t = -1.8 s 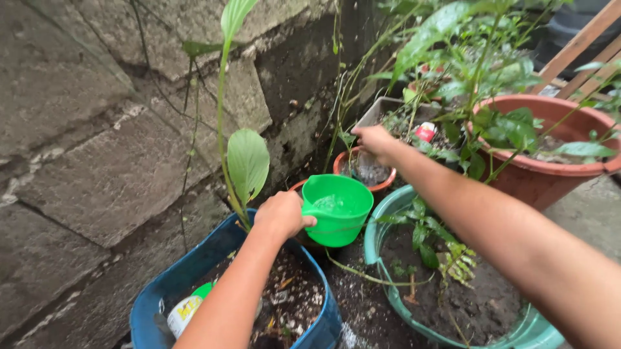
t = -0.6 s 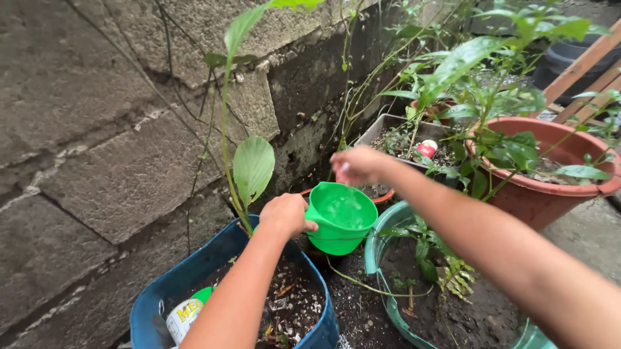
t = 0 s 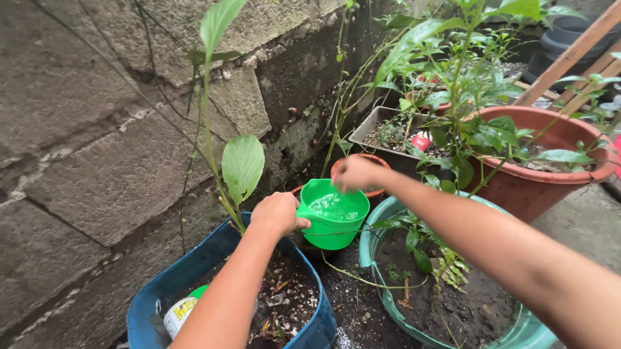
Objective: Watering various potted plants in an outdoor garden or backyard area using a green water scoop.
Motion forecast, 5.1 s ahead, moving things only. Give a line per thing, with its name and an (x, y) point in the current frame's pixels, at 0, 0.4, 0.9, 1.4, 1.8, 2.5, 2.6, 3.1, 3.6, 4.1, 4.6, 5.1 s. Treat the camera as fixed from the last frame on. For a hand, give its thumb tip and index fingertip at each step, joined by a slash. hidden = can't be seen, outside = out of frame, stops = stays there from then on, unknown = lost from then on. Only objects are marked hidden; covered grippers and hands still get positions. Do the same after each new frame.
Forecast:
green plastic water scoop: (331, 213) (330, 214) (328, 215) (330, 214) (323, 202) (342, 216) (338, 217) (346, 225) (321, 222) (327, 216) stops
left hand: (308, 229)/(295, 218) (309, 230)/(297, 215) (308, 238)/(291, 221) (324, 222)/(315, 199) (372, 242)/(362, 218) (347, 225)/(336, 195) (353, 225)/(342, 192) (361, 215)/(350, 175) (317, 256)/(294, 207) (307, 241)/(296, 213) (309, 246)/(295, 226) (312, 242)/(296, 228)
right hand: (337, 180)/(336, 183) (320, 222)/(325, 226) (362, 153)/(362, 157) (347, 201)/(341, 183) (353, 206)/(338, 179) (370, 207)/(355, 176) (367, 210)/(351, 179) (362, 211)/(344, 188) (354, 215)/(334, 186) (332, 232)/(338, 222) (352, 144)/(346, 154) (332, 184)/(326, 183)

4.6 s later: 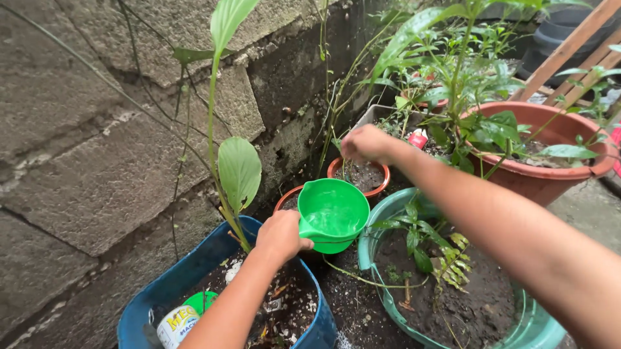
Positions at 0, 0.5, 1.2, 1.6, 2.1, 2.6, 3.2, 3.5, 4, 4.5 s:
right hand: (349, 144)/(343, 155) (330, 185)/(324, 185) (317, 168)/(321, 178) (353, 145)/(354, 136) (331, 230)/(334, 225) (333, 150)/(336, 164) (327, 225)/(328, 219) (307, 227)/(312, 231) (338, 150)/(335, 150) (318, 238)/(321, 233)

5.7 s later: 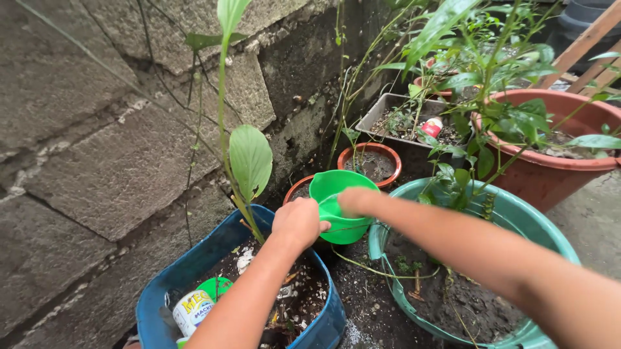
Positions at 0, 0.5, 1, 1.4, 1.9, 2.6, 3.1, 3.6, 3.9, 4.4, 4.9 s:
green plastic water scoop: (341, 207) (339, 207) (338, 204) (346, 194) (334, 204) (384, 190) outside outside hidden hidden outside
left hand: (329, 230)/(309, 218) (328, 228)/(307, 218) (326, 224)/(307, 217) (334, 213)/(318, 207) (325, 219)/(304, 211) (375, 232)/(342, 214) outside unknown
right hand: (345, 216)/(350, 212) (349, 136)/(348, 144) (344, 178)/(342, 175) (332, 207)/(331, 198) (356, 131)/(358, 142) (397, 160)/(397, 147) (418, 336)/(378, 282) outside (366, 302)/outside outside outside

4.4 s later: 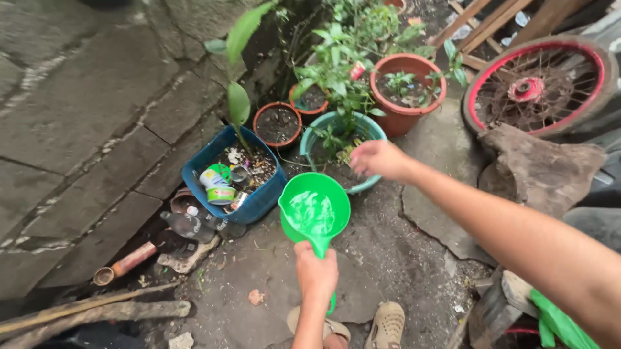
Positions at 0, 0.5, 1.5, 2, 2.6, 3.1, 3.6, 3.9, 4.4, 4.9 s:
green plastic water scoop: (314, 213) (340, 199) (278, 172) (307, 113) (292, 119) (302, 89) (307, 125) (308, 100) (288, 129) (293, 101)
left hand: (329, 250)/(312, 247) (348, 242)/(332, 230) (281, 202)/(269, 198) (320, 161)/(307, 149) (309, 154)/(297, 152) (316, 127)/(302, 124) (322, 162)/(310, 156) (329, 143)/(315, 136) (309, 162)/(297, 162) (314, 141)/(299, 139)
right hand: (359, 160)/(352, 158) (333, 201)/(336, 198) (346, 161)/(344, 163) (338, 126)/(329, 132) (355, 136)/(352, 139) (348, 102)/(342, 111) (347, 138)/(339, 143) (343, 109)/(330, 111) (348, 140)/(343, 145) (335, 107)/(326, 109)

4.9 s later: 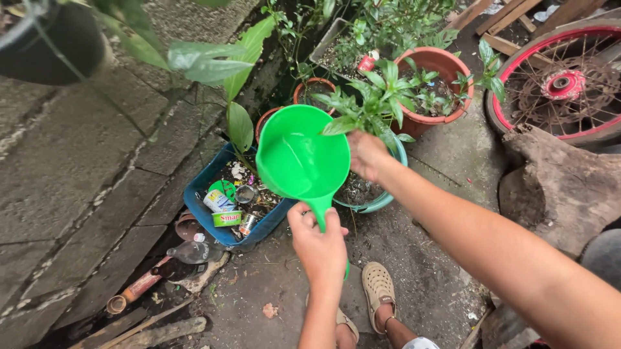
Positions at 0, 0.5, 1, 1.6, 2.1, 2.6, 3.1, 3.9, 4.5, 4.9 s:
green plastic water scoop: (305, 160) (289, 191) (293, 168) (270, 135) outside outside outside outside outside outside
left hand: (331, 210)/(313, 204) (320, 236)/(301, 229) (321, 211)/(306, 211) (320, 224)/(285, 200) (350, 151)/(296, 98) (351, 93)/(295, 50) (349, 71)/(295, 24) (474, 18)/outside outside (428, 27)/outside
right hand: (350, 140)/(339, 140) (349, 179)/(343, 175) (352, 142)/(350, 144) (332, 118)/(320, 128) (333, 29)/(342, 68) outside/(351, 33) outside/(340, 29) outside outside outside/(376, 7)

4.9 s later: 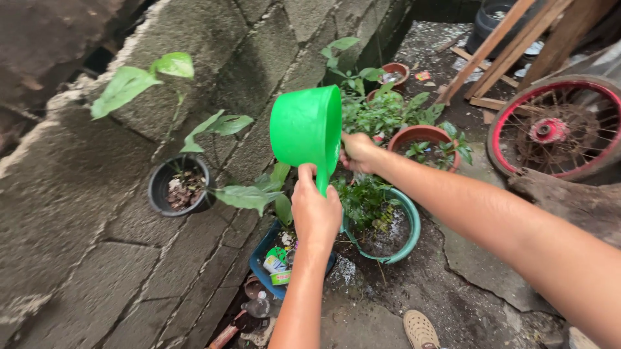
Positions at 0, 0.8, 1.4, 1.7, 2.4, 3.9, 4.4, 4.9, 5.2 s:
green plastic water scoop: (308, 131) (281, 190) (230, 333) outside outside hidden hidden hidden hidden
left hand: (330, 187)/(314, 170) (300, 234)/(280, 221) outside outside outside outside unknown
right hand: (339, 130)/(339, 148) (342, 169)/(336, 151) (277, 253)/(271, 238) outside/(185, 338) outside outside unknown

